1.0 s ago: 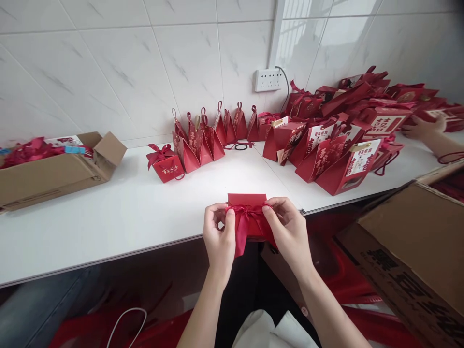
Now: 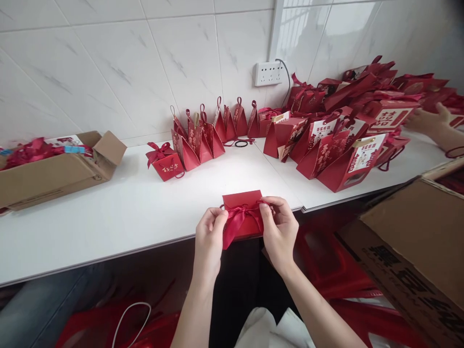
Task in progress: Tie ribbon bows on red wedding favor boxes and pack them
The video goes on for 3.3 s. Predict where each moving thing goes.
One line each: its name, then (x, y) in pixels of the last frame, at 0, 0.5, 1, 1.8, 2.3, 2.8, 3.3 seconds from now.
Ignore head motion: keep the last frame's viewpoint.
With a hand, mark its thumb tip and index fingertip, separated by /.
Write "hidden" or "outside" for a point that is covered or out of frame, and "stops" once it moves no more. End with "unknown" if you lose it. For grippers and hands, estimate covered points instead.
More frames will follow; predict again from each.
left hand: (227, 209)/(225, 219) (228, 210)/(225, 208) (231, 217)/(222, 207) (229, 209)/(224, 206) (229, 207)/(231, 216) (233, 204)/(232, 214) (231, 198)/(231, 196)

